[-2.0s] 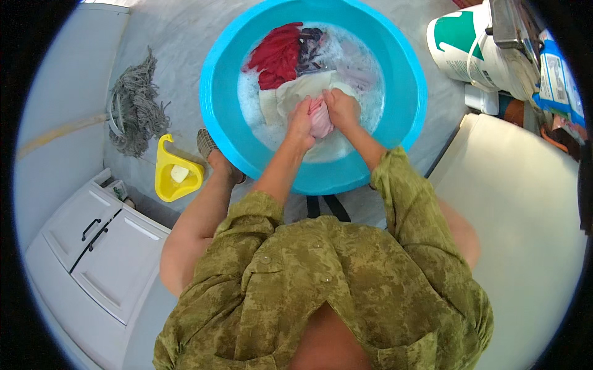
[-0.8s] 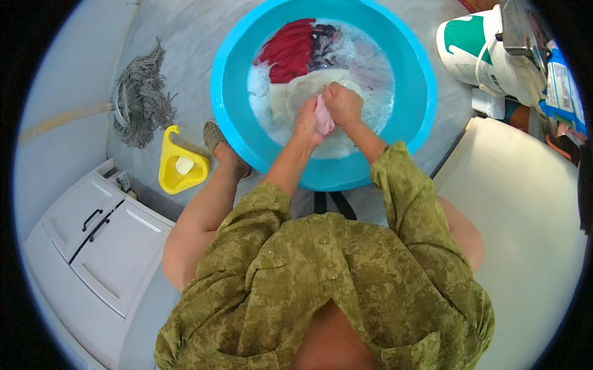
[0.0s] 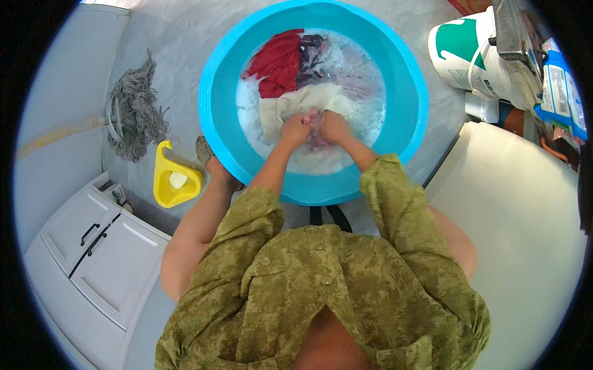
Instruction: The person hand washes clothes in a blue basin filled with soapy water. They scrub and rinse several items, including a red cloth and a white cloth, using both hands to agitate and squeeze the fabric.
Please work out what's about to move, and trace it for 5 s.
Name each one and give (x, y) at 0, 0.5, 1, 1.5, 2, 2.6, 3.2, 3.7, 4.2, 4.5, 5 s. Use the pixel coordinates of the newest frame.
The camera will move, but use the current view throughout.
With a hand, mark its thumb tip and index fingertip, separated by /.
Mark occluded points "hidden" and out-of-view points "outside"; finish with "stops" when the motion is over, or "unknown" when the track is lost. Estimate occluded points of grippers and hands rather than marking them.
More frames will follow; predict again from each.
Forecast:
small pink cloth: (315, 129) (343, 52) stops
large white garment: (301, 102) (316, 112) (314, 119) (330, 138) (357, 170) (330, 245) (375, 164) (362, 208) (372, 260) (426, 366) (398, 283)
left hand: (312, 123)/(307, 123) (280, 92)/(260, 89) (271, 113)/(261, 110) (234, 100)/(237, 88) (81, 140)/(79, 99) unknown
right hand: (317, 121)/(323, 120) (350, 81)/(359, 72) (356, 105)/(354, 100) (413, 111)/(409, 108) (493, 112)/(477, 116) (365, 197)/(358, 185) (334, 159)/(333, 151) (468, 184)/(467, 155) unknown

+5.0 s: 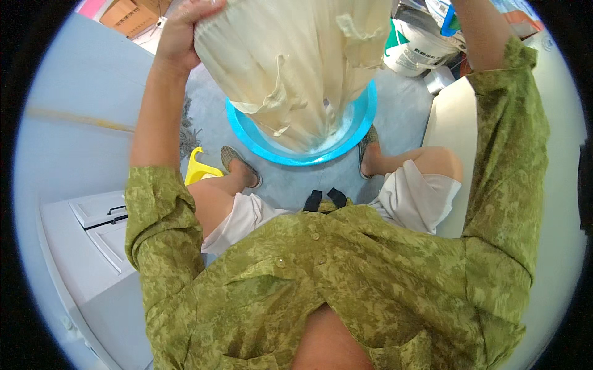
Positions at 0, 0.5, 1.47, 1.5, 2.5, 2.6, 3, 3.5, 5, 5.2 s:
large white garment: (298, 69) (296, 95) (307, 89) (306, 88) (306, 95) (306, 101) (301, 101) (296, 96) (282, 89) (284, 95)
left hand: (216, 2)/outside (251, 69)/(247, 64) (271, 84)/(281, 79) (268, 82)/(278, 78) (256, 99)/(262, 97) (263, 118)/(265, 119) (300, 121)/(287, 120) (286, 99)/(296, 108) (284, 98)/(296, 93) (291, 101)/(300, 99)
right hand: outside (305, 40)/(311, 38) (350, 40)/(347, 45) (350, 39)/(346, 44) (348, 55)/(352, 58) (345, 84)/(352, 78) (317, 125)/(322, 98) (314, 100)/(312, 98) (284, 103)/(288, 95) (297, 100)/(304, 96)

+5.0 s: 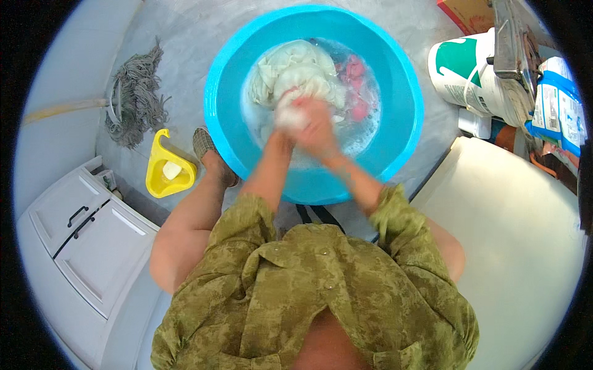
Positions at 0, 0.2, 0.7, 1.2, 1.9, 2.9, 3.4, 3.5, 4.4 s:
large white garment: (298, 83) (297, 85) (335, 99) (285, 90) (279, 91) (291, 87) (301, 85) (299, 82) (287, 89)
left hand: (297, 95)/(315, 91) (305, 100)/(317, 96) (270, 63)/(288, 58) (275, 108)/(268, 100) (289, 79)/(307, 81) (296, 98)/(309, 90) (302, 86)/(311, 79) (297, 86)/(297, 81) (305, 91)/(315, 85)
right hand: (299, 113)/(307, 100) (314, 100)/(324, 95) (415, 120)/(420, 107) (320, 114)/(318, 103) (278, 134)/(281, 124) (310, 93)/(319, 92) (346, 76)/(352, 81) (351, 84)/(356, 87) (317, 94)/(324, 95)

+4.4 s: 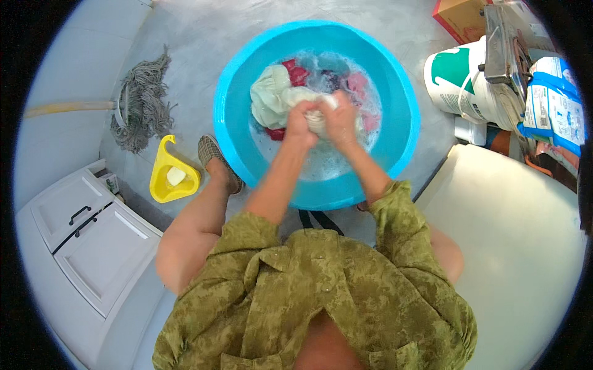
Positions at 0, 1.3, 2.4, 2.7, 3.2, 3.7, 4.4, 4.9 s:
large white garment: (290, 100) (288, 103) (289, 104) (295, 108) (276, 105) (285, 109) (295, 110) (308, 113)
left hand: (306, 101)/(316, 96) (295, 103)/(301, 111) (299, 107)/(306, 102) (309, 108)/(309, 108) (293, 97)/(306, 103) (299, 102)/(311, 99) (280, 101)/(273, 102) (306, 100)/(303, 94)
right hand: (319, 104)/(325, 105) (319, 114)/(327, 110) (290, 123)/(302, 120) (340, 101)/(347, 103) (300, 122)/(305, 115) (289, 130)/(296, 126) (312, 115)/(320, 97) (315, 137)/(327, 105)

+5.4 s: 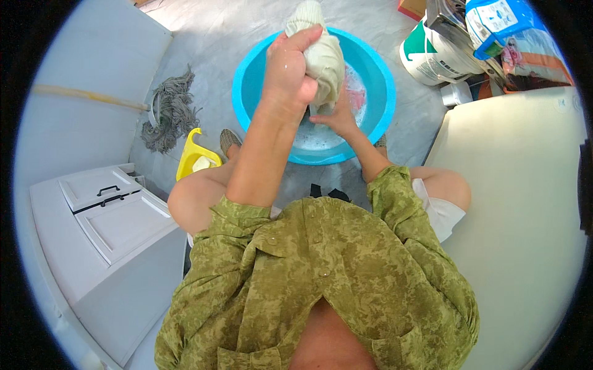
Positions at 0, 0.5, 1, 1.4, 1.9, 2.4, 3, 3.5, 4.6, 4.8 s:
large white garment: (321, 57) (319, 43) (328, 90) (325, 102) (317, 98) (303, 104) (314, 116) (297, 99) (311, 117) (313, 109)
red cloth: (282, 69) (282, 69) (286, 92) (277, 95) stops
left hand: (312, 28)/(318, 25) outside (301, 89)/(284, 77) (318, 127)/(317, 106) (307, 86)/(319, 96) (302, 94)/(311, 90) (312, 124)/(304, 104) (290, 85)/(300, 90) (312, 125)/(296, 105) (304, 106)/(290, 102)
right hand: (312, 116)/(342, 76) (351, 83)/(358, 70) (337, 77)/(338, 67) (330, 125)/(327, 109) (321, 99)/(316, 89) (303, 95)/(306, 84) (333, 118)/(324, 105) (308, 96)/(299, 90) (325, 126)/(326, 117) (320, 108)/(323, 103)

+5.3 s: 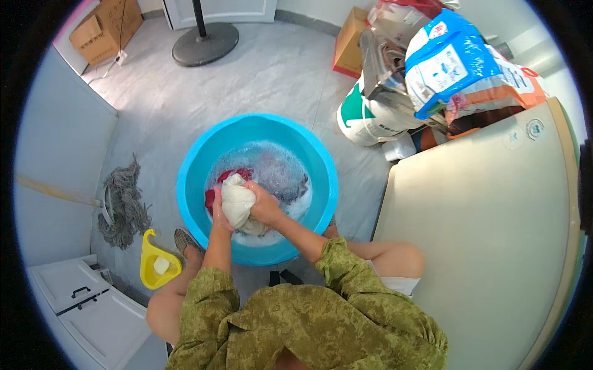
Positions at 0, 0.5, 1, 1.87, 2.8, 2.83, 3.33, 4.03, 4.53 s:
large white garment: (238, 202) (249, 207) (262, 206) (280, 238) (262, 228) (262, 227) (261, 225) (264, 220) (263, 215)
left hand: (214, 186)/(239, 181) (224, 184)/(244, 177) (235, 194)/(251, 187) (297, 201)/(294, 196) unknown
right hand: (238, 206)/(238, 190) (253, 204)/(250, 184) (271, 194)/(256, 189) (273, 217)/(271, 212) (271, 220)/(268, 214) (271, 220)/(268, 214) (269, 221)/(266, 215) (268, 217)/(266, 213) (262, 220)/(268, 195)

